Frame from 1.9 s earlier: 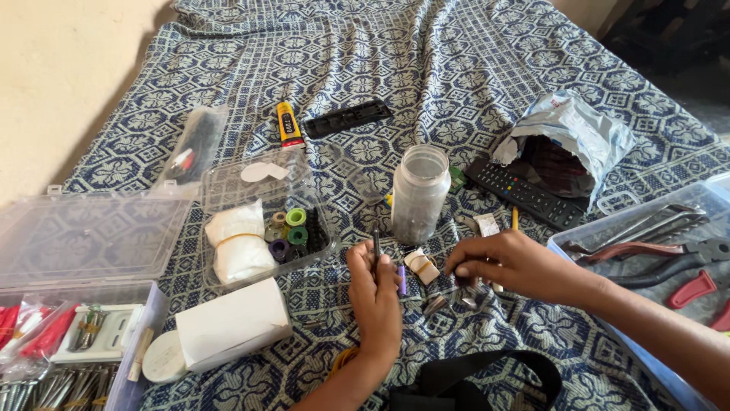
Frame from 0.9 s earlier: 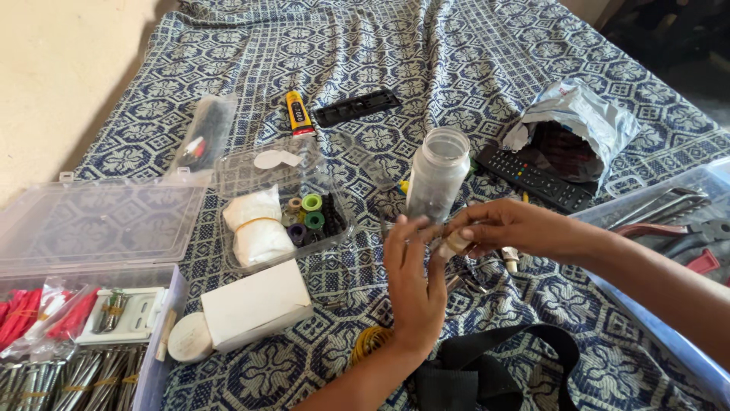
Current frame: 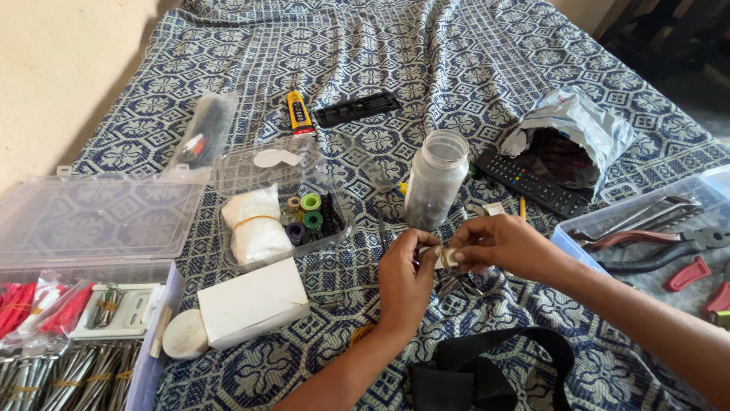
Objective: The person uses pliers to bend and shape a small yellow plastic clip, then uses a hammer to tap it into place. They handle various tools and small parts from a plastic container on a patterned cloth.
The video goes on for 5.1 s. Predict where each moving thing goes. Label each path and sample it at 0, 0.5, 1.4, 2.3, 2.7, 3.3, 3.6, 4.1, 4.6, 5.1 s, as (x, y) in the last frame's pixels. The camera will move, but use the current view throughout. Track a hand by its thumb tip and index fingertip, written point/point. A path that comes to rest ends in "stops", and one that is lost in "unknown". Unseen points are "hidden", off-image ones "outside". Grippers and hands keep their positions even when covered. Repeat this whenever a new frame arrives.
clear plastic jar: (436, 180) (438, 175) (434, 171) (391, 163) (418, 179) (385, 161) (384, 173) stops
black remote control: (530, 183) (518, 179) (510, 154) (510, 170) stops
green circuit board: (471, 170) (471, 170) (471, 170) (460, 166) (488, 164) (492, 175) (487, 191) (438, 225) stops
left hand: (438, 248)/(434, 243) (449, 228)/(416, 181) (452, 204)/(404, 155) (407, 187)/(375, 135) (424, 213)/(412, 150) (424, 180)/(373, 122) (465, 189)/(445, 168) (433, 227)/(430, 213) stops
right hand: (456, 254)/(453, 254) (503, 167)/(501, 157) (496, 146)/(498, 109) (472, 170)/(454, 160) (502, 163)/(485, 162) (510, 171)/(501, 177) (498, 185)/(490, 190) (484, 208)/(469, 180) (485, 199)/(480, 191) (498, 153)/(485, 163)

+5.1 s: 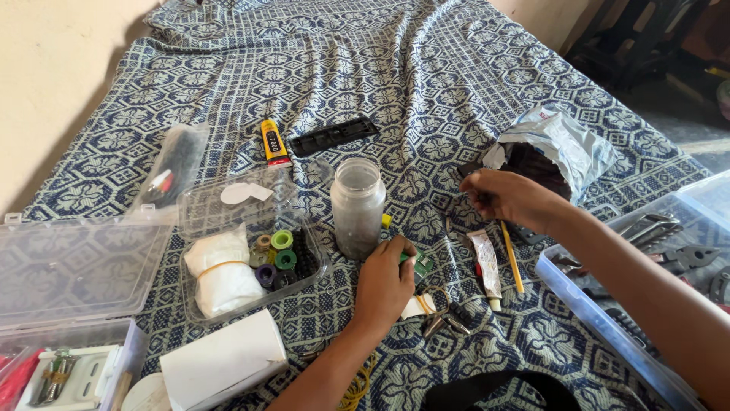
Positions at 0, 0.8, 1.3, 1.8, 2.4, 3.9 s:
green circuit board: (416, 265) (418, 266) (404, 260) (329, 352) stops
white cardboard box: (224, 360) (224, 360) (224, 360) (224, 360) (255, 346) (257, 372)
left hand: (411, 259)/(410, 253) (412, 261)/(410, 256) (392, 255)/(400, 250) (298, 313)/(305, 300) outside/(184, 378) outside/(240, 384)
right hand: (474, 182)/(462, 192) (464, 214)/(452, 205) (453, 220)/(450, 223) (376, 310)/(370, 311) (272, 368)/(270, 352) (293, 365)/(278, 360)

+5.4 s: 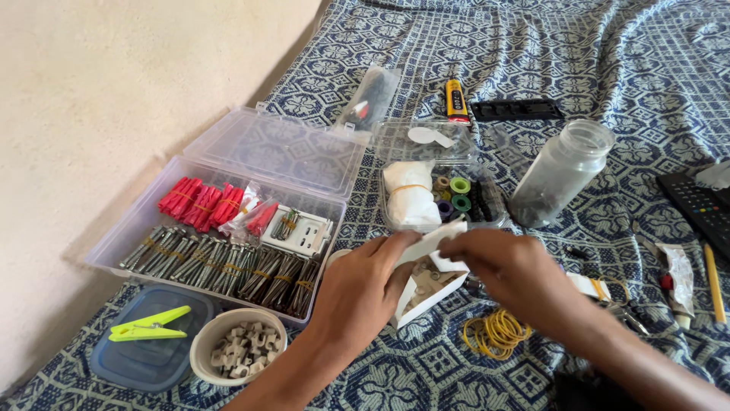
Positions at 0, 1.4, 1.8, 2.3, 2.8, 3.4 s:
white cardboard box: (429, 272) (430, 261) (437, 255) (423, 275) stops
metal hose clamp: (478, 283) (478, 283) (518, 251) (586, 282) (550, 305) outside
left hand: (411, 270)/(416, 236) (418, 290)/(427, 278) (448, 301)/(460, 287) (531, 313)/(528, 280) (552, 325)/(557, 297) outside
right hand: (465, 258)/(446, 245) (482, 266)/(480, 261) (527, 263)/(524, 251) (602, 305)/(594, 280) (579, 334)/(569, 305) outside

